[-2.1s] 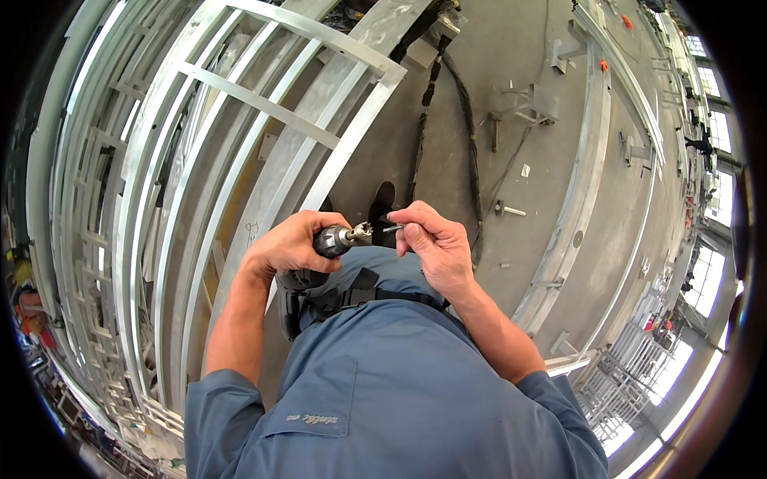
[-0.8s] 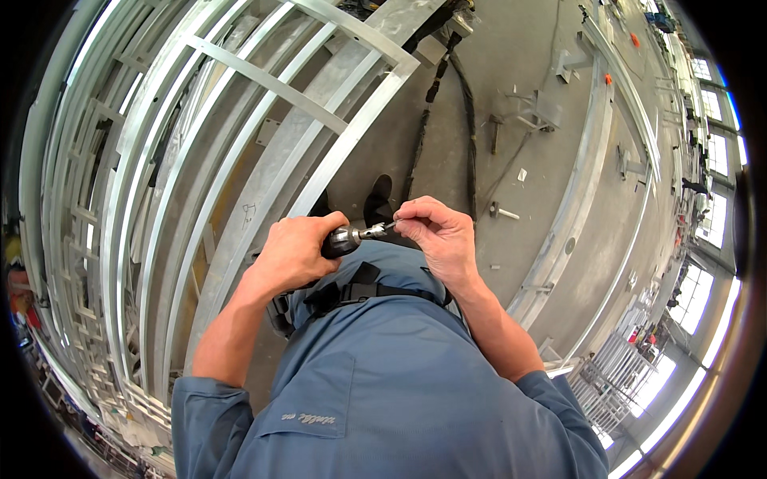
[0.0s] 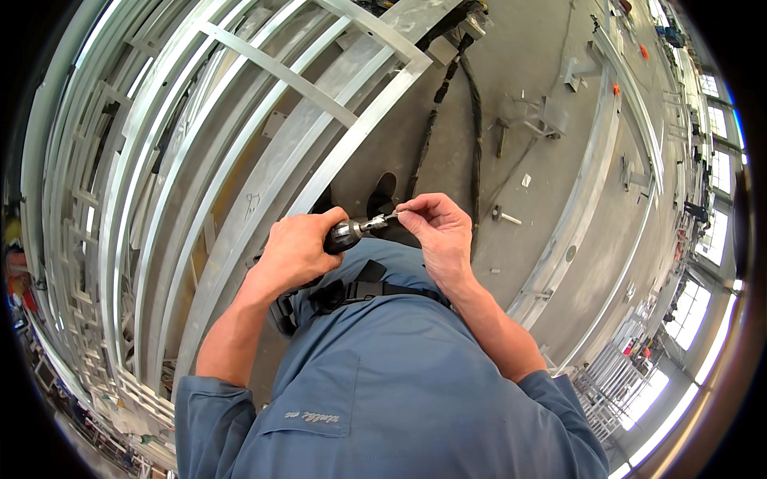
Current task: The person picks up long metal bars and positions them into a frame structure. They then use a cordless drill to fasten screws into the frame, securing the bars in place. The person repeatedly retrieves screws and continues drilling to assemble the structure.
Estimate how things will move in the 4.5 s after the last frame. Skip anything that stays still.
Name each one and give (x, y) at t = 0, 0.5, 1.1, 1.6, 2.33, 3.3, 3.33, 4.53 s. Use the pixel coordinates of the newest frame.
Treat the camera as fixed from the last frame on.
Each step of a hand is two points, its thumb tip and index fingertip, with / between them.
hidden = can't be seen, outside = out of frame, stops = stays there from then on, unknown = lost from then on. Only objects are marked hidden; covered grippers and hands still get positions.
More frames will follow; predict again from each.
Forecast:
grey electric drill: (337, 238) (333, 239) (314, 248) (305, 245) (318, 233) (358, 166) (365, 153) (388, 18)
small hex key: (392, 216) (388, 216) (372, 229) (355, 226) (365, 213) hidden hidden hidden
left hand: (336, 255)/(340, 227) (333, 255)/(336, 228) (326, 266)/(333, 236) (318, 263)/(325, 234) (317, 248)/(322, 223) (360, 182)/(358, 160) (366, 167)/(363, 145) outside/(357, 8)
right hand: (403, 213)/(407, 206) (401, 215)/(405, 209) (384, 228)/(388, 222) (366, 228)/(369, 223) (372, 211)/(372, 201) (469, 211)/(466, 206) (479, 213)/(476, 209) (566, 136)/(563, 143)

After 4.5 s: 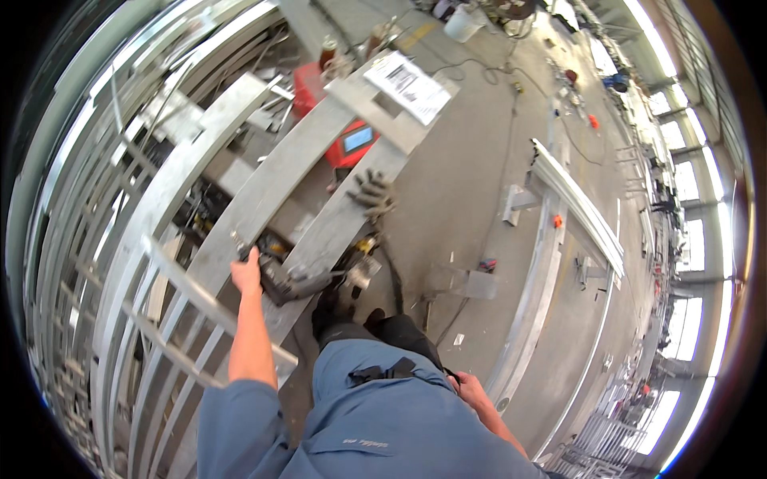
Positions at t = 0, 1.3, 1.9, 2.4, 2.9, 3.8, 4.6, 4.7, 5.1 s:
left hand: (256, 249)/(245, 262) (432, 159)/(418, 153) (433, 120)/(419, 122) (483, 118)/(470, 124) (475, 119)/(464, 125) (481, 126)/(468, 130) (488, 128)/(478, 134) stops
right hand: (450, 379)/(450, 379) (508, 160)/(505, 161) (457, 77)/(453, 78) (400, 73)/(397, 72) (410, 82)/(408, 83) (394, 76)/(390, 75) (391, 83)/(383, 83) (391, 79)/(384, 80) (395, 86)/(391, 82)

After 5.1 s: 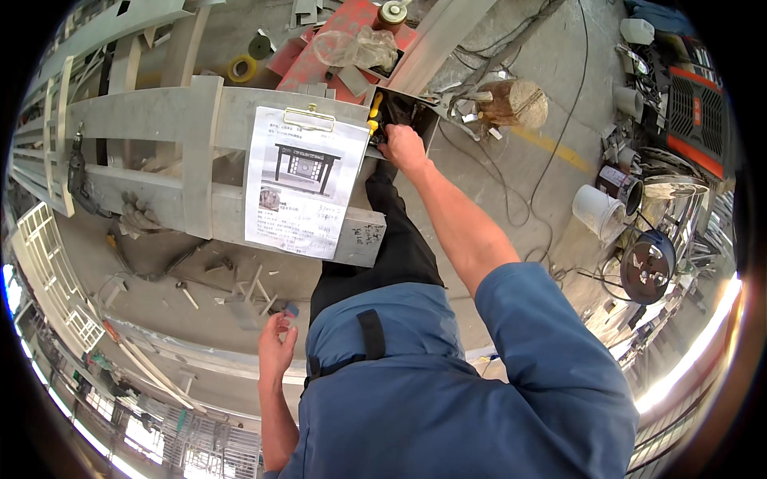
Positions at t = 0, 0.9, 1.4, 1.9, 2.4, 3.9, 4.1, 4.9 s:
small metal hole saw bit: hidden hidden hidden (408, 255) (456, 288) (631, 239) (647, 194) hidden
left hand: (294, 330)/(284, 316) (290, 325)/(280, 310) (290, 320)/(281, 306) (394, 266)/(394, 249) (449, 301)/(447, 290) (630, 246)/(627, 247) (646, 200)/(644, 200) (619, 57)/(614, 52)
right hand: (382, 146)/(389, 136) (392, 140)/(399, 133) (396, 142)/(403, 135) (411, 266)/(409, 249) (459, 298)/(460, 279) (613, 270)/(608, 257) (637, 246)/(628, 238) (653, 142)/(650, 144)

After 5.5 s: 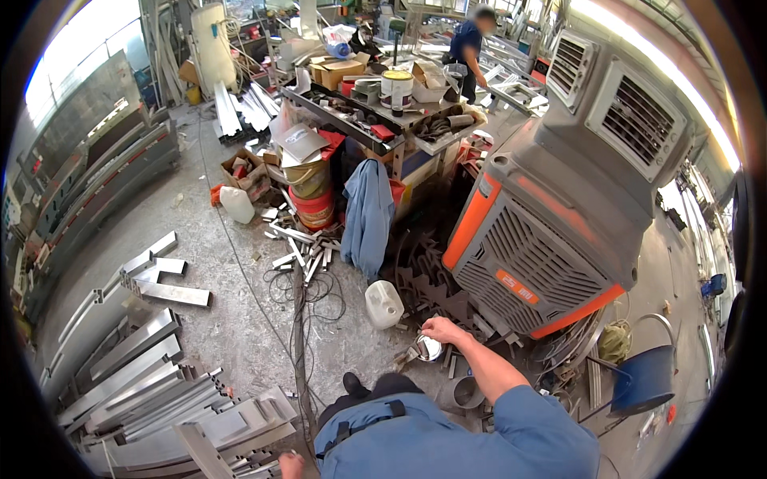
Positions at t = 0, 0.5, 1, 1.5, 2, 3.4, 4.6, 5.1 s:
small hex key: hidden hidden hidden hidden hidden (297, 458) outside hidden
bundle of hex keys: hidden hidden hidden (385, 147) (356, 126) (311, 471) outside outside
small red box: (381, 132) (381, 132) (382, 137) (364, 127) (364, 127) hidden hidden hidden
left hand: (300, 454)/(298, 457) (259, 403)/(254, 402) (243, 338)/(238, 336) (261, 336)/(256, 335) (250, 272)/(249, 275) outside outside unknown
right hand: (424, 333)/(424, 329) (409, 172)/(409, 170) (385, 142)/(389, 137) (386, 149)/(392, 145) (356, 132)/(357, 128) (297, 453)/(295, 458) outside unknown

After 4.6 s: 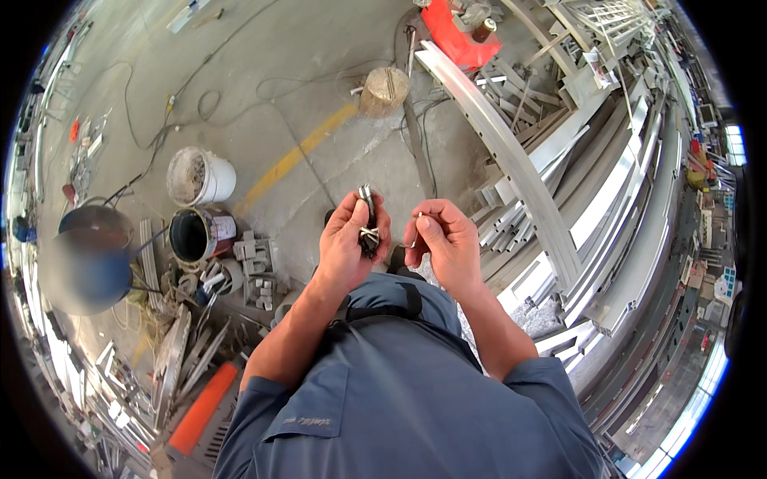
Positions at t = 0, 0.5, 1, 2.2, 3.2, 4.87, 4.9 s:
small hex key: (409, 245) (328, 149) (341, 120) (338, 132) hidden hidden hidden
small metal hole saw bit: (364, 194) (322, 140) (338, 120) (338, 136) (248, 53) outside outside
bundle of hex keys: (368, 237) (322, 185) (337, 161) (330, 171) (249, 68) hidden hidden
left hand: (361, 199)/(378, 198) (321, 153)/(332, 146) (338, 133)/(346, 129) (336, 140)/(342, 150) (251, 56)/(260, 57) outside outside
right hand: (420, 221)/(411, 215) (339, 154)/(338, 149) (353, 125)/(352, 121) (354, 142)/(349, 137) (257, 35)/(257, 35) outside outside

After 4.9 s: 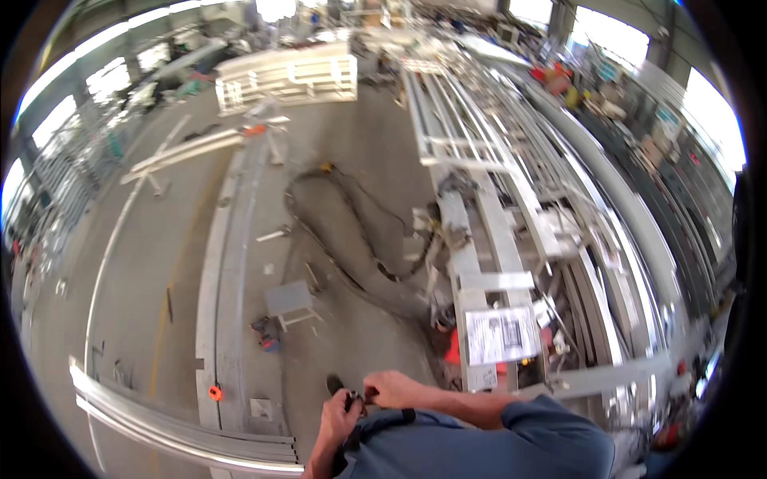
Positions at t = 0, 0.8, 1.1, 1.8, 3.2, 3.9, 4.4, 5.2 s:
small hex key: hidden hidden hidden (402, 172) (451, 224) (464, 236) (458, 235) (454, 212)
small metal hole saw bit: (352, 398) (359, 243) (381, 204) (401, 170) (456, 235) (461, 224) (454, 222) hidden
bundle of hex keys: hidden hidden (376, 209) (393, 168) hidden hidden (458, 219) (458, 219)
left hand: (359, 400)/(358, 401) (360, 247)/(359, 247) (380, 207)/(379, 208) (400, 171)/(402, 174) (455, 236)/(454, 234) (461, 227)/(463, 224) (452, 225)/(452, 221) (469, 200)/(469, 200)
right hand: (366, 401)/(368, 395) (369, 252)/(369, 251) (386, 208)/(390, 207) (403, 175)/(406, 171) (447, 224)/(452, 223) (460, 235)/(465, 235) (454, 234)/(459, 234) (450, 210)/(455, 211)

